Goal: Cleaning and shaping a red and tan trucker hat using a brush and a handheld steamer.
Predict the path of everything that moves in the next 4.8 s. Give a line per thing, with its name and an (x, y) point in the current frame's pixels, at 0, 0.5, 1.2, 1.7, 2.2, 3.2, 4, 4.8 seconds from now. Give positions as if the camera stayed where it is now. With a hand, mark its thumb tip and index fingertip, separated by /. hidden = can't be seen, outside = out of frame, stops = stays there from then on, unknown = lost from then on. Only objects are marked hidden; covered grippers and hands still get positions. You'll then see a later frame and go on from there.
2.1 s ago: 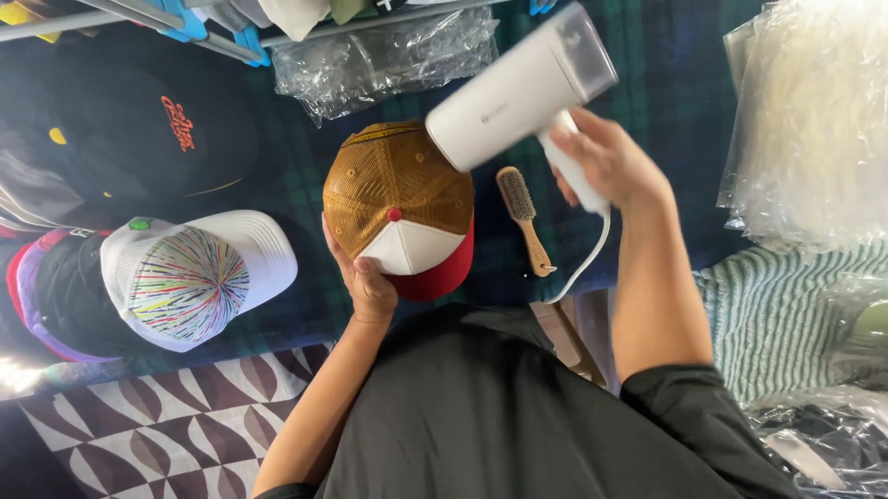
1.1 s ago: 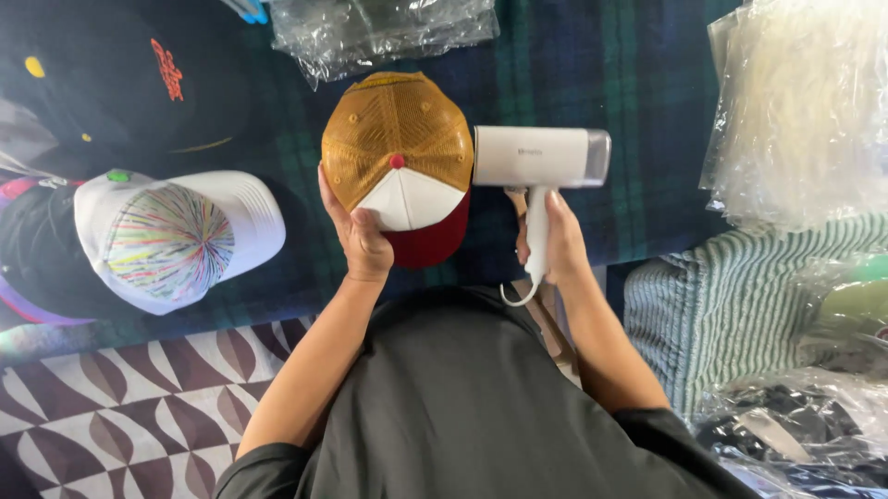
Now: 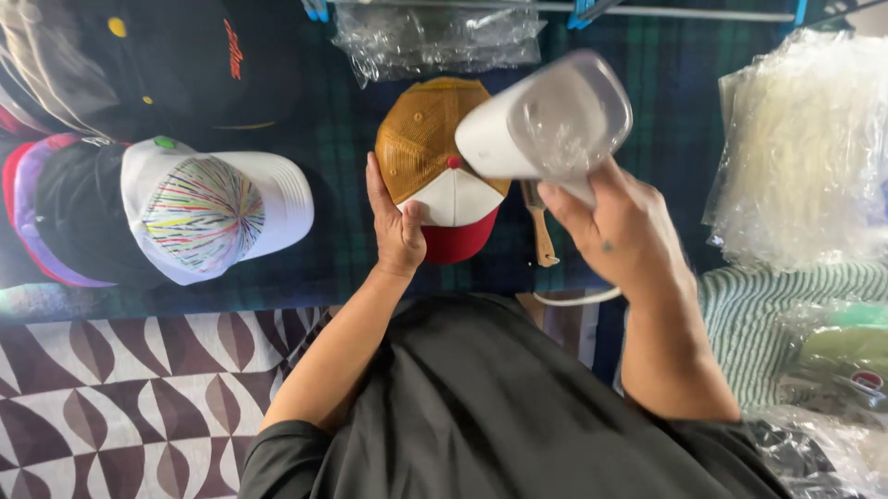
white handheld steamer: (541, 125) (586, 81) (557, 121) (557, 80) (569, 80) (590, 104) (481, 59) (579, 66)
right hand: (538, 186)/(573, 170) (603, 114)/(594, 120) (573, 166)/(598, 167) (587, 103)/(572, 120) (586, 109)/(573, 119) (583, 160)/(606, 184) (503, 128)/(517, 93) (600, 118)/(602, 113)

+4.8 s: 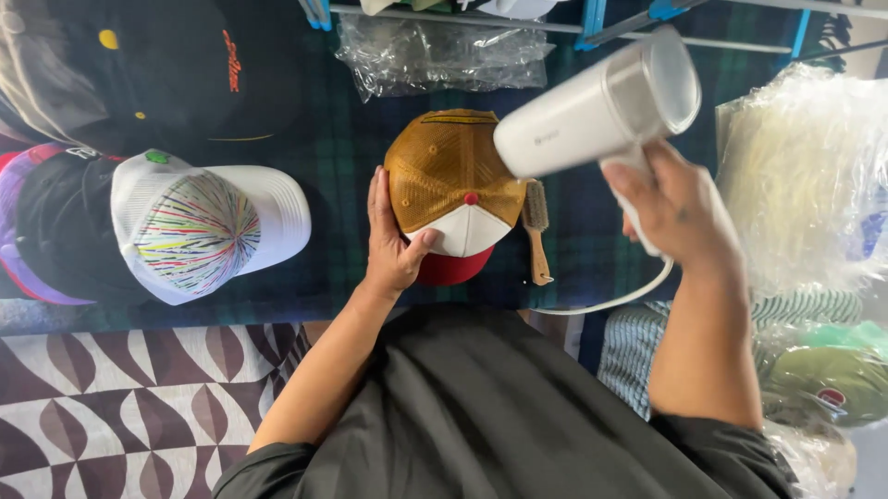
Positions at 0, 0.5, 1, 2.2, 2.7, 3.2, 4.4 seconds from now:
white handheld steamer: (594, 111) (554, 67) (569, 200) (599, 242) (583, 205) (612, 175) (572, 102)
red and tan trucker hat: (455, 194) (452, 194) (449, 193) (457, 196) (451, 215) (449, 205) (451, 197)
left hand: (432, 233)/(383, 173) (429, 236)/(373, 171) (427, 233)/(374, 172) (427, 228)/(377, 168) (463, 148)/(471, 117) (464, 117)/(481, 125) (461, 97)/(469, 108)
right hand: (613, 167)/(612, 154) (594, 93)/(589, 91) (584, 226)/(558, 240) (592, 287)/(592, 275) (578, 263)/(584, 251) (616, 237)/(615, 204) (592, 130)/(581, 132)

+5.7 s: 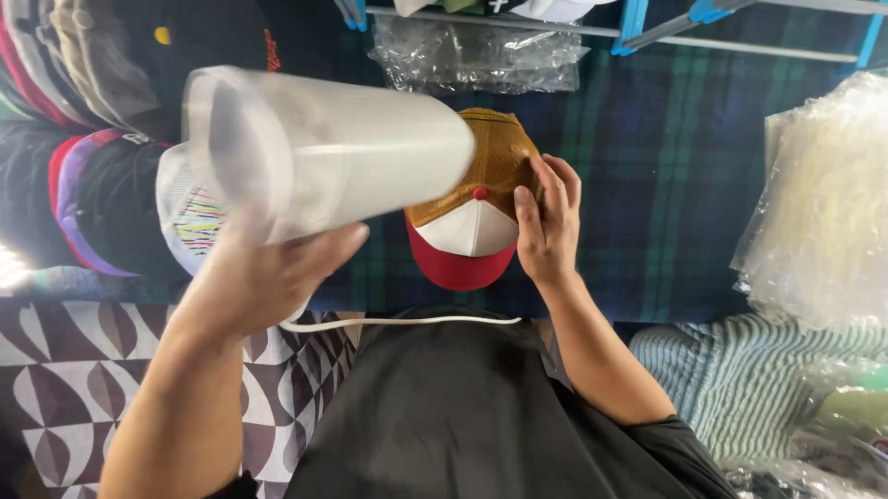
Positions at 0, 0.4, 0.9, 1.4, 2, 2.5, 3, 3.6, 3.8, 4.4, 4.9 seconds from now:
white handheld steamer: (316, 155) (491, 152) (528, 73) (337, 100) (334, 223) (419, 274) (465, 257) (420, 276) (406, 289) (471, 247) (372, 299)
red and tan trucker hat: (472, 201) (462, 238) (463, 214) (467, 196) (468, 198) (460, 189) (446, 176) (463, 201) (460, 209) (445, 166) (463, 212)
left hand: (319, 242)/(356, 228) (438, 203)/(409, 181) (470, 142)/(438, 110) (330, 144)/(328, 152) (355, 257)/(355, 262) (434, 332)/(393, 288) (444, 302)/(420, 285) (419, 321)/(394, 294) (422, 310)/(394, 280) (446, 291)/(416, 280) (408, 312)/(385, 292)
right hand: (526, 192)/(534, 161) (507, 198)/(506, 186) (514, 198)/(535, 154) (523, 197)/(544, 156) (520, 196)/(541, 158) (514, 186)/(516, 145) (511, 182)/(511, 144) (518, 177)/(521, 142) (517, 179)/(517, 142) (500, 178)/(520, 141) (519, 183)/(520, 145)

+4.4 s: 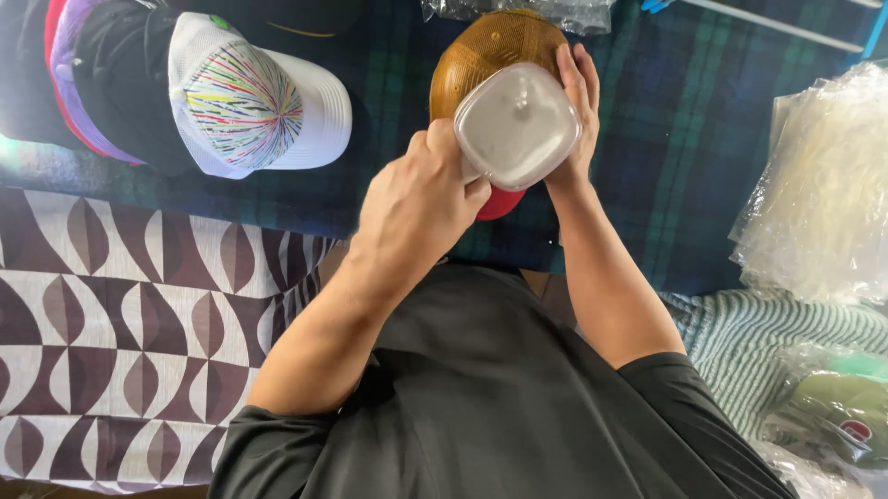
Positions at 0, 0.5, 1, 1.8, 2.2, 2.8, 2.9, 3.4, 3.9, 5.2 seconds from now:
white handheld steamer: (513, 128) (394, 192) (542, 187) (582, 170) (581, 153) (567, 225) (566, 222) (577, 206) (577, 196) (590, 216)
red and tan trucker hat: (486, 64) (499, 112) (492, 104) (495, 106) (487, 109) (499, 115) (498, 113) (498, 112) (498, 113) (506, 111)
left hand: (478, 178)/(450, 161) (428, 214)/(410, 183) (524, 271)/(506, 186) (484, 23)/(508, 6) (483, 22)/(509, 7) (481, 24)/(505, 13) (479, 24)/(505, 13) (481, 21)/(496, 16) (486, 25)/(508, 12) (492, 22)/(512, 10)
right hand: (535, 93)/(564, 50) (560, 90)/(564, 53) (493, 286)/(525, 229) (559, 224)/(610, 201) (559, 210)/(601, 176) (512, 212)/(567, 184) (514, 210)/(570, 180) (534, 212)/(594, 176) (535, 217)/(593, 180) (534, 217)/(575, 179)

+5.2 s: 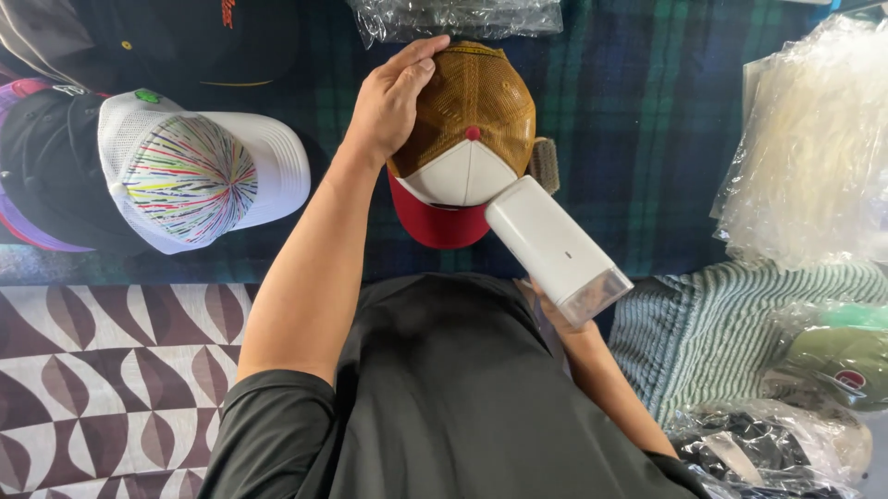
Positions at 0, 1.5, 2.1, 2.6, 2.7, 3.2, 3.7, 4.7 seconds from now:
white handheld steamer: (556, 248) (486, 268) (394, 253) (434, 264) (465, 268) (543, 241) (436, 266) (534, 249)
left hand: (427, 62)/(447, 41) (360, 199)/(406, 191) (347, 203)/(398, 210) (336, 200)/(400, 201) (339, 198)/(404, 198) (336, 201)/(406, 193) (327, 204)/(406, 192) (387, 205)/(401, 197)
right hand: (502, 253)/(536, 213) (505, 310)/(515, 283) (430, 297)/(438, 256) (467, 286)/(479, 266) (497, 286)/(499, 261) (568, 257)/(570, 241) (468, 294)/(472, 266) (534, 282)/(544, 265)

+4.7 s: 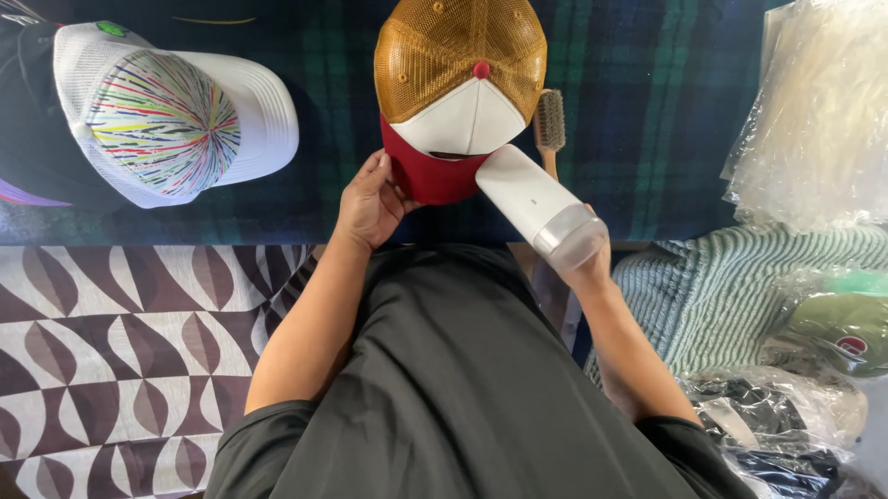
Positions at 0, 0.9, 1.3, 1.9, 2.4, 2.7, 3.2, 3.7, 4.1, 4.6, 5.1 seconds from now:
white handheld steamer: (538, 205) (551, 119) (556, 198) (586, 146) (559, 203) (542, 209) (386, 197) (470, 148) (384, 202) (407, 203) (290, 84)
red and tan trucker hat: (458, 94) (439, 94) (455, 89) (452, 92) (453, 84) (457, 81) (457, 81) (456, 50) (455, 82) (454, 77) (450, 85)
left hand: (382, 157)/(398, 149) (389, 156)/(398, 149) (388, 156)/(399, 146) (392, 153)/(402, 145) (388, 155)/(398, 149) (513, 306)/(502, 210) (394, 262)/(348, 203) (450, 194)/(402, 177) (407, 252)/(346, 226) (395, 216)/(382, 211) (320, 135)/(307, 121)
right hand: (538, 241)/(548, 222) (577, 205)/(589, 189) (531, 209)/(537, 196) (579, 174)/(578, 162) (535, 245)/(552, 241) (532, 265)/(541, 237) (540, 115)/(533, 87) (519, 55)/(507, 26) stops

